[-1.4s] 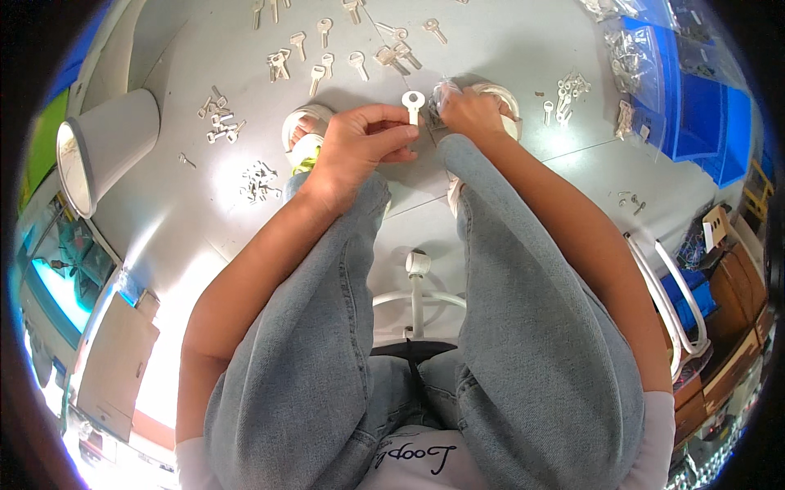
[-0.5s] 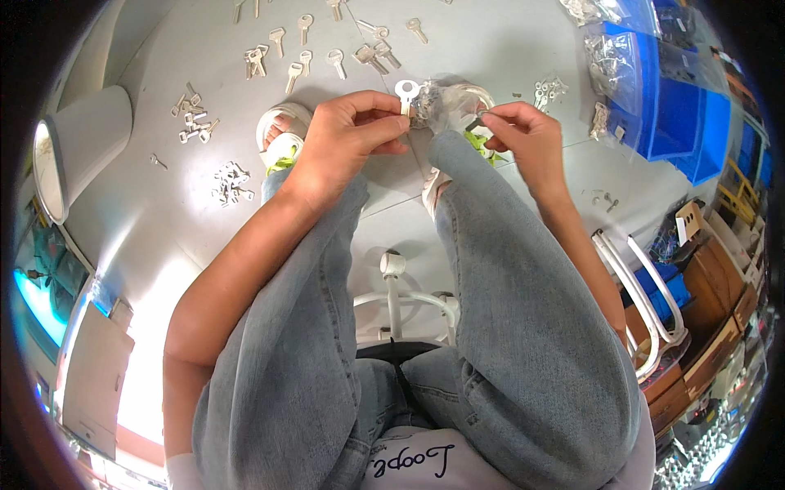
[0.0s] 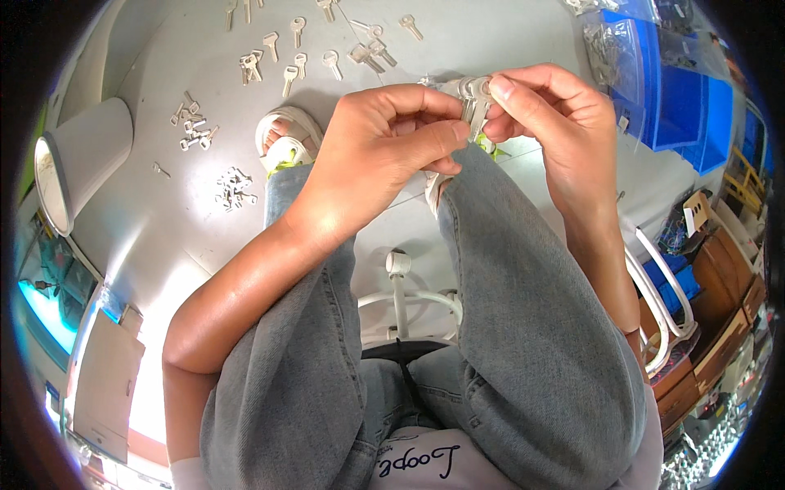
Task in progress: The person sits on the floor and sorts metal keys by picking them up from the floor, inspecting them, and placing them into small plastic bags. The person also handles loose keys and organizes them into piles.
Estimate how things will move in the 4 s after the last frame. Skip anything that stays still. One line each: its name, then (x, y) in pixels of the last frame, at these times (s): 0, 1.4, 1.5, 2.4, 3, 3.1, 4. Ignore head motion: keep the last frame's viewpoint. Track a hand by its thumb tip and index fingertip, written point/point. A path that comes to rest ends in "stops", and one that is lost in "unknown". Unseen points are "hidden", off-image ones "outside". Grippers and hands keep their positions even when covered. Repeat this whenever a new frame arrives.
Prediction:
round-headed silver key: (467, 103) (481, 117) (484, 128) (479, 126) (487, 128) (488, 127) (463, 98)
round-headed silver key: (481, 103) (483, 117) (486, 128) (480, 126) (488, 128) (489, 127) (491, 109)
left hand: (459, 128)/(464, 121) (481, 137)/(485, 151) (468, 116)/(483, 148) (475, 128)/(501, 158) (474, 132)/(504, 150) (476, 130)/(505, 153) (465, 133)/(468, 129)
right hand: (503, 85)/(488, 79) (473, 178)/(471, 77) (475, 173)/(477, 75) (465, 166)/(456, 77) (457, 172)/(436, 92) (466, 162)/(463, 76) (544, 97)/(526, 91)

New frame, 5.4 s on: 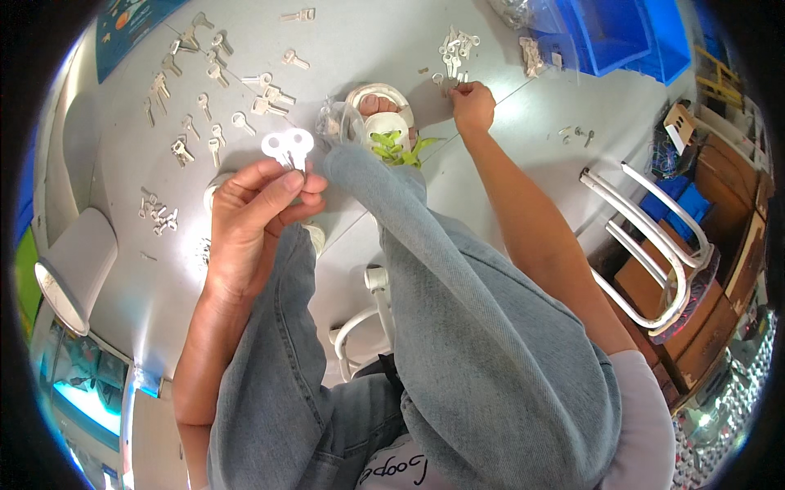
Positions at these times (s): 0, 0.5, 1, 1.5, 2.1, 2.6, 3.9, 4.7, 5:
round-headed silver key: (277, 149) (265, 151) (271, 149) (279, 139) (279, 137) (258, 127) (277, 145) (283, 151) (277, 152)
round-headed silver key: (298, 147) (284, 150) (290, 148) (302, 137) (301, 134) (283, 118) (278, 144) (284, 150) (277, 152)
dull silver key: (451, 82) (455, 88) (452, 111) (377, 126) (311, 153) (305, 132) (308, 137) (310, 157) (300, 159)
left hand: (292, 176)/(303, 168) (281, 178)/(293, 167) (288, 174)/(299, 164) (289, 165)/(303, 162) (287, 163)/(304, 156) (267, 158)/(281, 147) (286, 177)/(310, 166) (289, 178)/(328, 169) (279, 180)/(321, 174)
right hand: (450, 93)/(460, 93) (455, 118)/(458, 101) (446, 122)/(456, 122) (397, 127)/(399, 118) (340, 120)/(326, 114) (316, 127)/(317, 123) (320, 122)/(317, 129) (319, 136)/(297, 132) (317, 148)/(285, 119)

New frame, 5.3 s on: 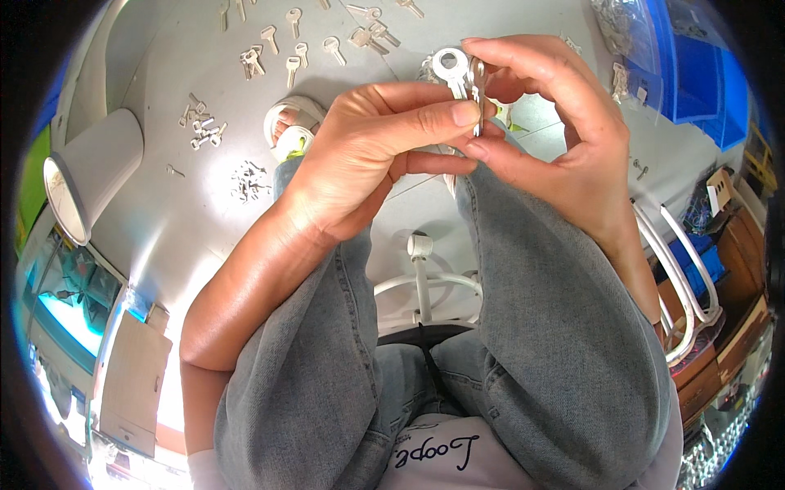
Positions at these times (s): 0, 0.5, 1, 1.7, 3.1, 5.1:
round-headed silver key: (453, 72) (453, 72) (459, 78) (485, 104) (493, 107) (480, 109)
round-headed silver key: (454, 72) (454, 72) (460, 78) (488, 104) (496, 107) (481, 109)
dull silver key: (478, 93) (494, 90) (487, 92) (497, 112) (499, 108) (482, 109)
left hand: (465, 99)/(478, 111) (464, 101)/(476, 116) (474, 107)/(474, 125) (490, 118)/(498, 132) (492, 140)/(492, 129) (462, 107)/(513, 138)
right hand: (483, 137)/(466, 46) (484, 141)/(486, 42) (488, 125)/(488, 50) (492, 170)/(492, 73) (490, 133)/(488, 63) (482, 136)/(464, 62)

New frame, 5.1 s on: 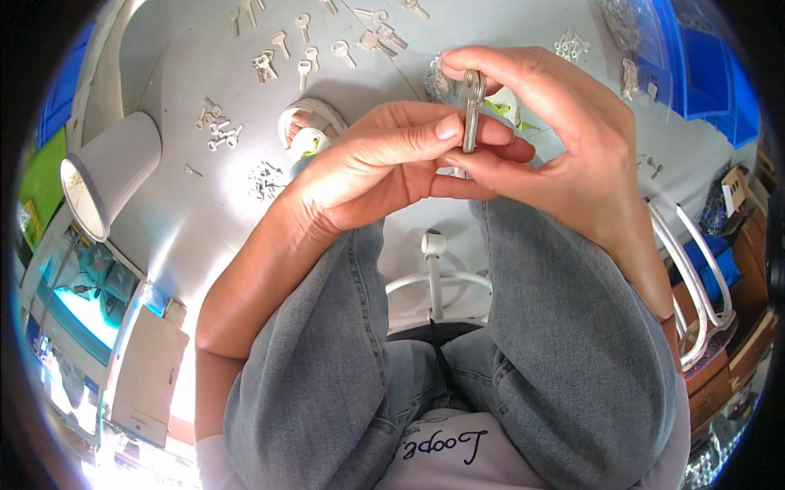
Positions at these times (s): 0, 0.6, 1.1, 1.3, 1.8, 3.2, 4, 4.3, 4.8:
round-headed silver key: (471, 108) (479, 97) (474, 99) (452, 111) hidden (348, 116) (356, 98) (350, 106) (343, 113)
round-headed silver key: (472, 108) (480, 97) (474, 99) (452, 111) hidden (348, 116) (356, 98) (350, 106) (343, 113)
dull silver key: (473, 108) (483, 97) (476, 99) (455, 112) hidden hidden (609, 95) (588, 120) (586, 87)
left hand: (451, 107)/(508, 135) (480, 114)/(496, 120) (442, 86)/(484, 116) (429, 100)/(481, 129) (427, 110)/(433, 116) (352, 133)/(361, 147) (351, 110)/(382, 121) (339, 125)/(379, 125) (328, 139)/(368, 138)
right hand: (477, 134)/(451, 64) (485, 121)/(458, 59) (479, 129)/(465, 57) (453, 150)/(444, 70) (453, 129)/(465, 101) (578, 82)/(585, 69) (610, 96)/(614, 96) (603, 112)/(605, 106) (602, 75)/(594, 64)

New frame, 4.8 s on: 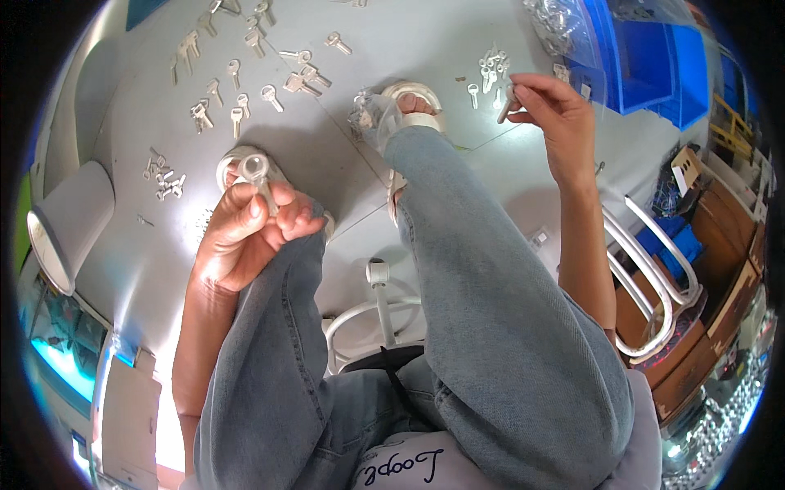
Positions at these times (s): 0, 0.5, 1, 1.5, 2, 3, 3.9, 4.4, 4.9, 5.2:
dull silver key: (507, 104) (525, 102) (520, 106) (494, 95) hidden hidden (463, 64) (445, 43) stops
silver key: (473, 94) (473, 94) (473, 94) (473, 94) (473, 94) hidden (455, 80) (444, 59) stops
left hand: (246, 203)/(283, 196) (250, 204)/(275, 204) (262, 203)/(285, 195) (262, 201)/(285, 201) (258, 201)/(282, 199) (258, 200)/(284, 201) (259, 203)/(285, 204) (260, 203)/(282, 205) (256, 207)/(277, 207) (261, 202)/(283, 203)
right hand: (522, 90)/(514, 79) (531, 100)/(530, 92) (515, 101)/(517, 96) (488, 99)/(491, 90) (484, 73)/(487, 70) (469, 109)/(474, 83) (453, 114)/(457, 88) (452, 77)/(458, 53) (462, 82)/(467, 59) (492, 97)/(501, 74)

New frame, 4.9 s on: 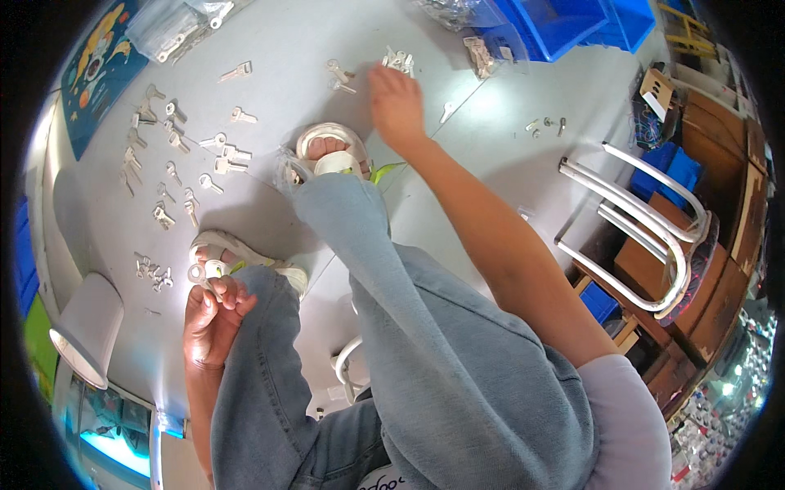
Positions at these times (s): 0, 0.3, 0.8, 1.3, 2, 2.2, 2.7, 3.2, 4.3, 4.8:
small silver key: (412, 102) (412, 102) (412, 102) (412, 102) (411, 100) (411, 100) (395, 102) stops
left hand: (200, 304)/(219, 296) (202, 299)/(222, 291) (202, 299)/(222, 291) (201, 298)/(221, 291) (202, 299)/(219, 292) (201, 298)/(217, 292) (199, 300)/(219, 293) (200, 300)/(220, 291) (202, 297)/(224, 290) (211, 295)/(236, 281)
right hand: (371, 100)/(367, 75) (408, 101)/(407, 74) (423, 96)/(423, 79) (415, 80)/(412, 64) (405, 114)/(397, 89) (420, 117)/(417, 94) (411, 134)/(405, 111) (403, 104)/(406, 97) (432, 144)/(432, 134) (428, 123)/(428, 115)

